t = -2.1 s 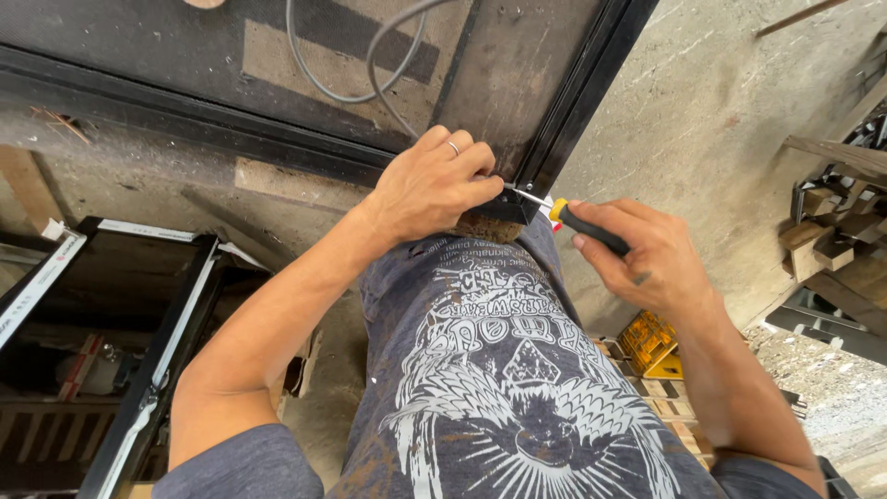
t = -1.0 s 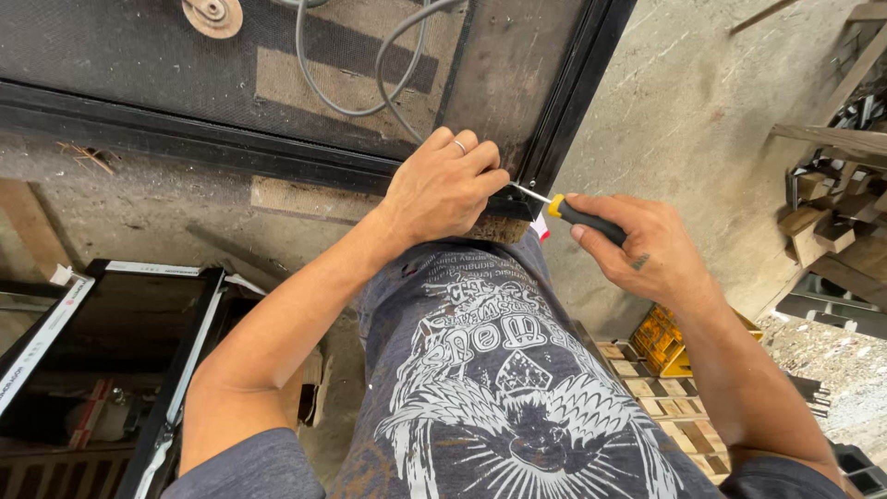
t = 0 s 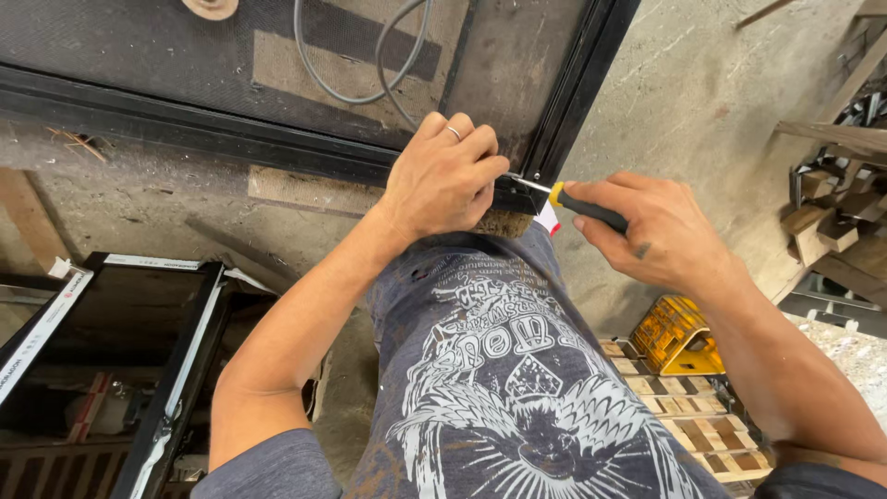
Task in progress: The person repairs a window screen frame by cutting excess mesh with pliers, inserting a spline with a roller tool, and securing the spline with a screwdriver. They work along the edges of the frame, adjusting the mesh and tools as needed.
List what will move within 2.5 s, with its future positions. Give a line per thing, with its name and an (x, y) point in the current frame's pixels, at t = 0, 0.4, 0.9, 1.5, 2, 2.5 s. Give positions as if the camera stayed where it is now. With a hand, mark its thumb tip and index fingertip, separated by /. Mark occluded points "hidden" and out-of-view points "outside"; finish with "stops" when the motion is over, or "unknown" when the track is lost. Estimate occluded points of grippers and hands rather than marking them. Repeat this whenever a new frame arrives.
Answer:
black and yellow screwdriver: (571, 201) (538, 189) (579, 201) (549, 182) (567, 197) (540, 173)
gray rubber spline cord: (381, 76) (385, 72) (379, 65) (386, 61) (379, 51) (385, 39)
left hand: (488, 187)/(490, 177) (489, 183)/(485, 174) (489, 185)/(485, 179) (485, 177)/(479, 171) (456, 157)/(439, 151) (456, 155)/(443, 150)
right hand: (582, 225)/(574, 196) (556, 219)/(556, 195) (596, 235)/(584, 204) (558, 210)/(548, 178) (578, 222)/(569, 189) (556, 210)/(541, 169)

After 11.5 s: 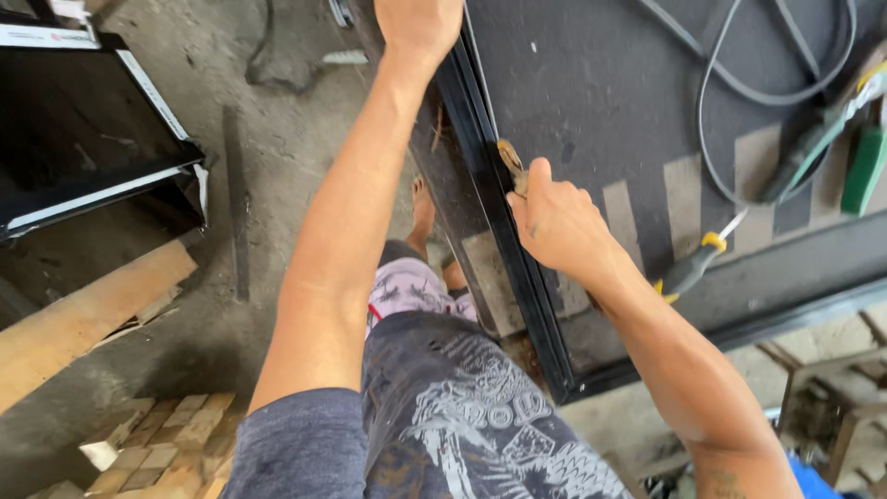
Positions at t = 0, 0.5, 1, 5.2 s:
wooden-handled spline roller: (527, 191) (526, 204) (515, 148) outside
right hand: (521, 209)/(546, 201) (502, 179)/(528, 160) (494, 159)/(522, 146) outside

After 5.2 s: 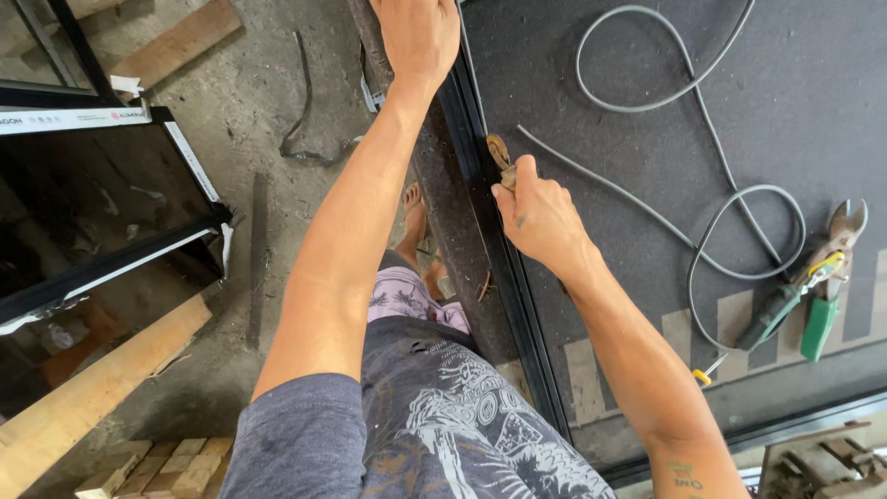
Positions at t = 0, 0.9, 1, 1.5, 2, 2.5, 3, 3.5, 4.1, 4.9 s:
gray rubber spline cord: hidden (698, 82) (694, 86) (688, 98) (689, 78) (688, 108) (699, 80) (697, 87) (674, 86) (686, 96)
wooden-handled spline roller: (518, 194) (514, 168) (521, 202) (498, 149) (480, 86) (496, 131) (497, 94) (492, 82) (553, 228) (594, 289)
green-handled snips: (815, 281) (815, 281) (815, 281) (815, 281) (815, 281) (815, 281) (815, 281) (815, 281) (815, 281) (831, 271)
right hand: (504, 188)/(525, 181) (487, 151)/(512, 136) (487, 161)/(512, 137) (478, 127)/(505, 119) (462, 81)/(491, 71) (467, 98)/(495, 89) (463, 72)/(491, 55) (467, 70)/(494, 62) (561, 232)/(583, 197) (774, 298)/(785, 310)

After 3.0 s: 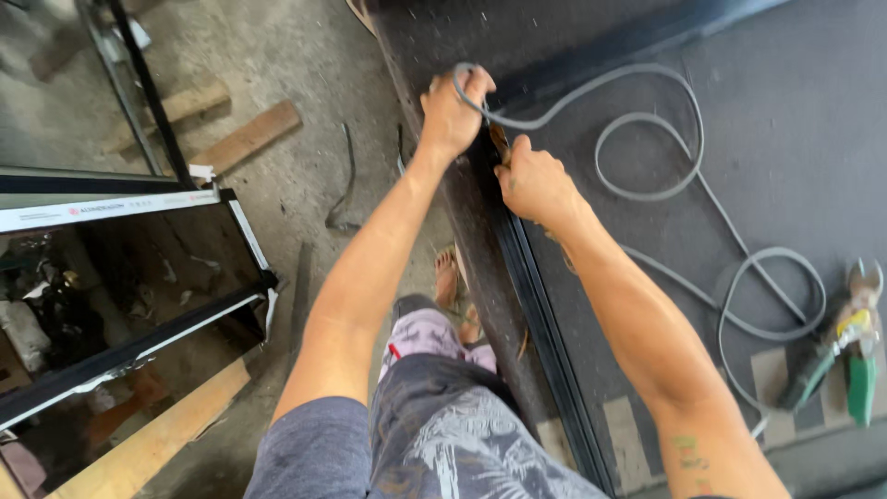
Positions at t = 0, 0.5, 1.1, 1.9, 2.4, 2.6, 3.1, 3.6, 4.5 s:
gray rubber spline cord: (697, 169) (696, 175) (678, 174) (688, 183) (696, 177) (693, 173) (694, 170) (686, 171) (700, 211)
wooden-handled spline roller: (524, 183) (520, 174) (592, 298) (625, 348) stops
green-handled snips: (848, 340) (848, 340) (848, 340) (855, 335) (578, 172) (560, 160) (548, 160) (703, 238) (733, 357)
left hand: (480, 74)/(487, 91) (480, 88)/(484, 92) (466, 130)/(467, 120) (464, 130)/(467, 122) (474, 107)/(477, 95) (474, 102)/(478, 91) (480, 96)/(482, 86) (473, 127)/(476, 121) (549, 279)/(566, 264)
right hand: (499, 170)/(520, 157) (503, 169)/(524, 162) (589, 298)/(605, 268) (803, 362)/(818, 376) (609, 239)/(631, 174) (581, 220)/(604, 150) (570, 223)/(590, 155) (657, 278)/(716, 248) (722, 446)/(744, 447)

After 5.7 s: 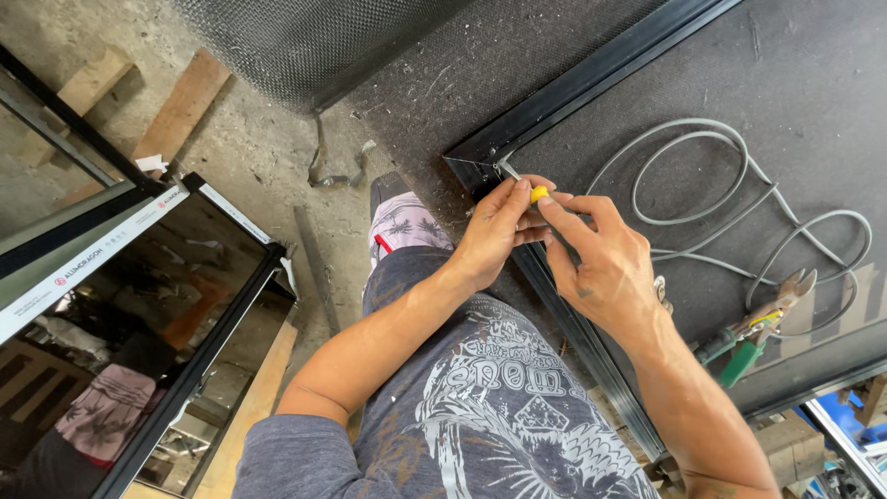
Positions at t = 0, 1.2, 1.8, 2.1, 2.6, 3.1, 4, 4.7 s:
black and yellow screwdriver: (542, 200) (523, 178) (518, 169) (522, 176) (535, 185) (517, 181) (537, 208) (511, 193)
left hand: (521, 181)/(549, 190) (513, 172)/(542, 174) (512, 167)/(548, 170) (519, 169)/(548, 176) (521, 178)/(549, 182) (514, 181)/(541, 180) (520, 191)/(543, 194) (508, 180)/(533, 184)
right hand: (552, 237)/(544, 204) (540, 226)/(524, 181) (535, 204)/(528, 170) (529, 212)/(515, 172) (546, 220)/(525, 184) (525, 221)/(513, 184) (544, 239)/(541, 196) (523, 220)/(534, 195)

